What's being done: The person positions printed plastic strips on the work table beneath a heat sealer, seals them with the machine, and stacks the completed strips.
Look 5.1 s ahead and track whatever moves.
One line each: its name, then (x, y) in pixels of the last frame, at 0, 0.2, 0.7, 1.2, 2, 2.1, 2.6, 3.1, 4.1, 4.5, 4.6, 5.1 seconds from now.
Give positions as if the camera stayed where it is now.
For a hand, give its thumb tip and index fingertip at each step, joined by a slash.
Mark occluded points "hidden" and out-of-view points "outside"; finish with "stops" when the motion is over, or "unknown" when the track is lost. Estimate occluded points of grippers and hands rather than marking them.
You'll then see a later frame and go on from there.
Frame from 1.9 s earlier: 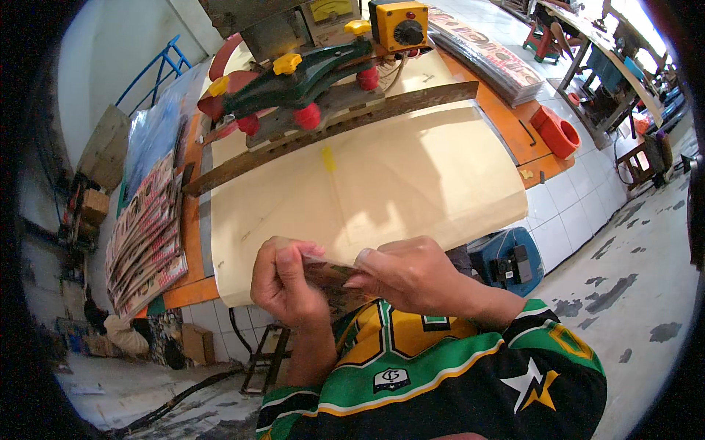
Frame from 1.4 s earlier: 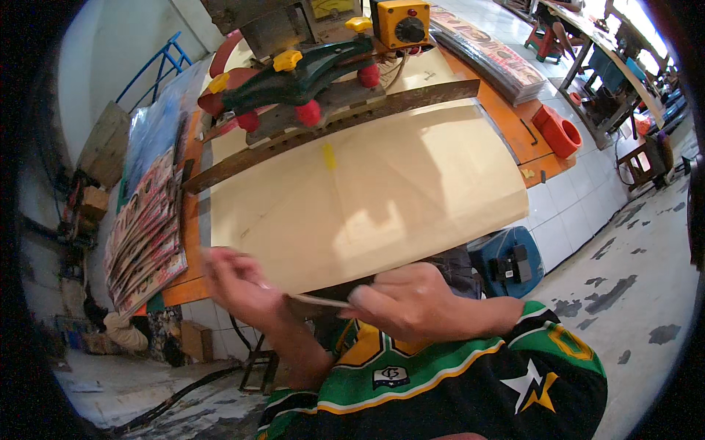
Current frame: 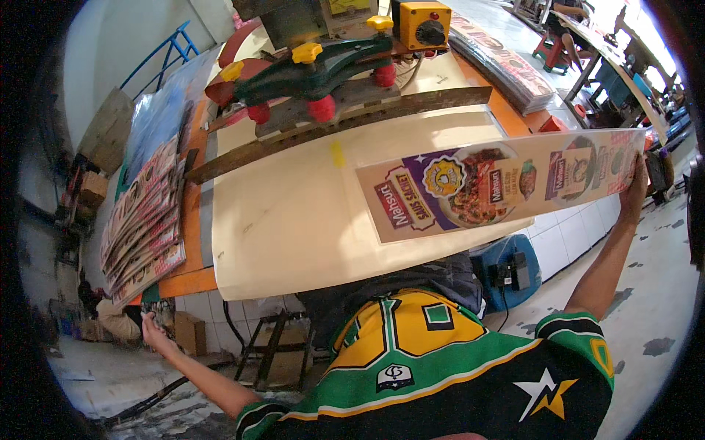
printed plastic strip: (529, 180) (513, 187) (486, 198) (280, 205) (96, 179) (103, 185) (134, 195) (141, 182) (135, 186) stops
printed plastic strip: (507, 55) (507, 55) (507, 55) (507, 55) (507, 55) (507, 55) (507, 55) (507, 55) (507, 55) (507, 52) (507, 52) (519, 42)
left hand: (142, 314)/(148, 312) (169, 312)/(175, 309) (201, 298)/(202, 294) (343, 315)/(326, 255) (95, 203)/(99, 198) (107, 201)/(113, 199) (139, 200)/(145, 206) (128, 195)/(139, 205) (256, 240)/(264, 248) (258, 240)/(265, 247) stops
right hand: (643, 160)/(634, 146) (628, 158)/(618, 146) (606, 162)/(593, 150) (483, 169)/(465, 157) (426, 203)/(423, 212) (425, 205)/(422, 213) (428, 207)/(424, 215) (428, 209)/(425, 215) (547, 85)/(553, 89) (547, 85)/(554, 94) (548, 85)/(554, 95) (561, 70)/(558, 72)

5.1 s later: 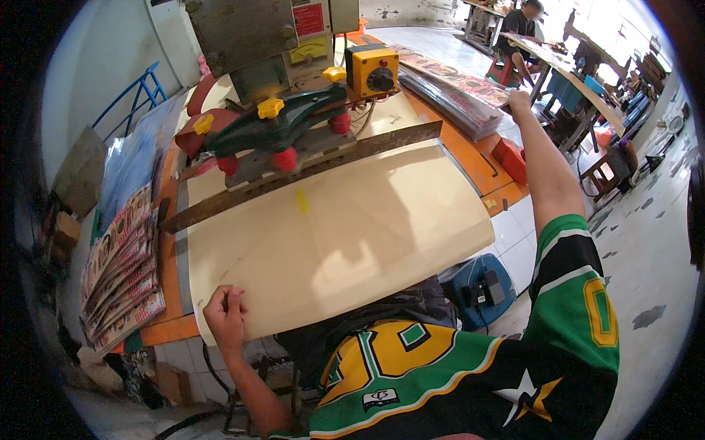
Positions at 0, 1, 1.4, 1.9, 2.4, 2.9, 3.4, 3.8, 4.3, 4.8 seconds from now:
printed plastic strip: (454, 76) (512, 56) (425, 182) (306, 234) (302, 232) (324, 242) (332, 244) (337, 252) (316, 229) (316, 228)
left hand: (233, 290)/(240, 298) (229, 292)/(237, 300) (212, 312)/(216, 274) (166, 299)/(169, 285) (169, 303)/(169, 288) (159, 291)/(164, 268) (162, 266)/(173, 262) (168, 271)/(177, 272) (163, 282)/(168, 281) (180, 285)/(182, 285)
right hand: (498, 91)/(496, 94) (604, 136)/(596, 125) (573, 143)/(560, 131) (437, 149)/(420, 147) (425, 142)/(407, 142) (449, 143)/(427, 143) (452, 145)/(435, 148) (456, 151)/(439, 155) (446, 157)/(436, 163) (445, 169)/(433, 173)

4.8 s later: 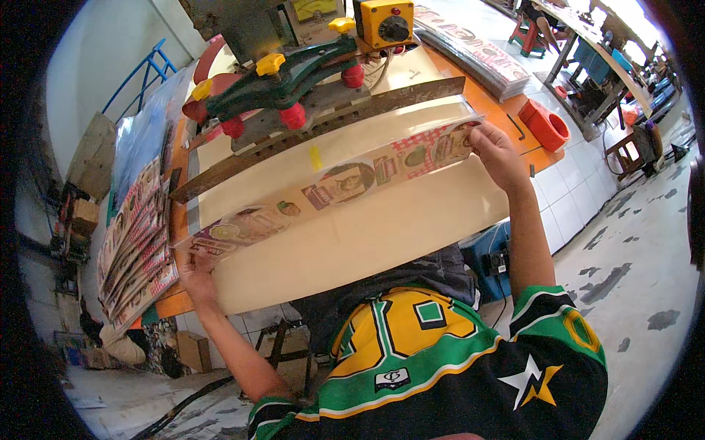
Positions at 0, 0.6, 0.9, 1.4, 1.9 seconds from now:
printed plastic strip: (334, 186) (337, 184) (331, 167) stops
left hand: (194, 248)/(197, 248) (213, 230)/(207, 217) (213, 210)/(211, 204) stops
right hand: (476, 128)/(463, 131) (448, 138)/(452, 123) (436, 123)/(436, 116) stops

